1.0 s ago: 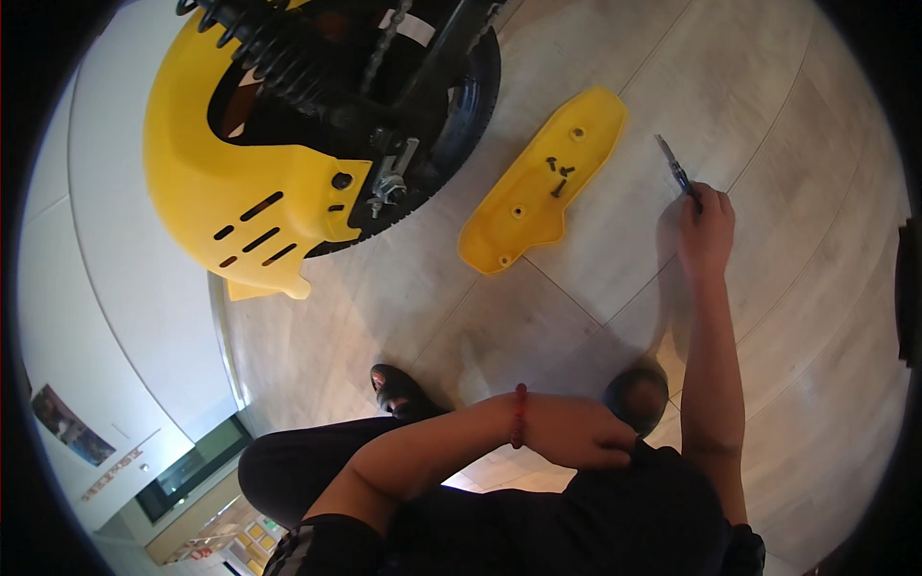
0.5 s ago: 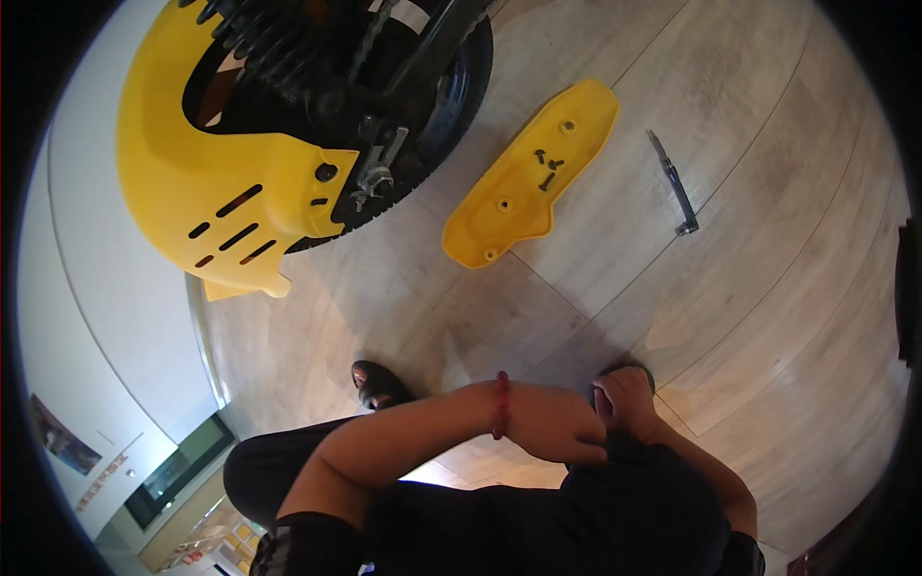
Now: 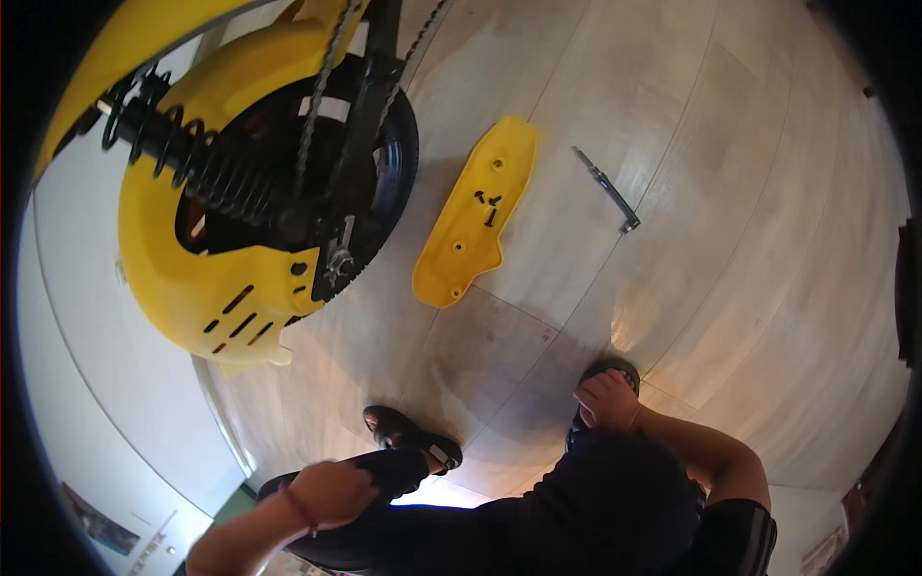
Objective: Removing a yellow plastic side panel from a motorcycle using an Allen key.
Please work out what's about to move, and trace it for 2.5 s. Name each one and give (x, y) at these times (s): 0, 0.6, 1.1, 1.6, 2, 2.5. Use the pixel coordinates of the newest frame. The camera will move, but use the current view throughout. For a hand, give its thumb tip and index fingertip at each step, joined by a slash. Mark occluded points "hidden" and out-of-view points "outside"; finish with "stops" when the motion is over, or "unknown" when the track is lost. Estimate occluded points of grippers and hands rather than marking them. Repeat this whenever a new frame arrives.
yellow plastic side panel with screws: (477, 213) (477, 213) (498, 197) (491, 199) (495, 211) (495, 211)
dark metal Allen key tool: (606, 187) (606, 187) (606, 187) (606, 187) (644, 205) outside
left hand: (370, 494)/(356, 495) (402, 297)/(381, 277) (440, 256)/(441, 238) (431, 268)/(425, 251) (342, 406)/(343, 392) (304, 493)/(309, 476)
right hand: (585, 408)/(580, 396) (580, 408)/(575, 395) (582, 410)/(577, 397) (602, 257)/(612, 224) (641, 220)/(652, 216) outside

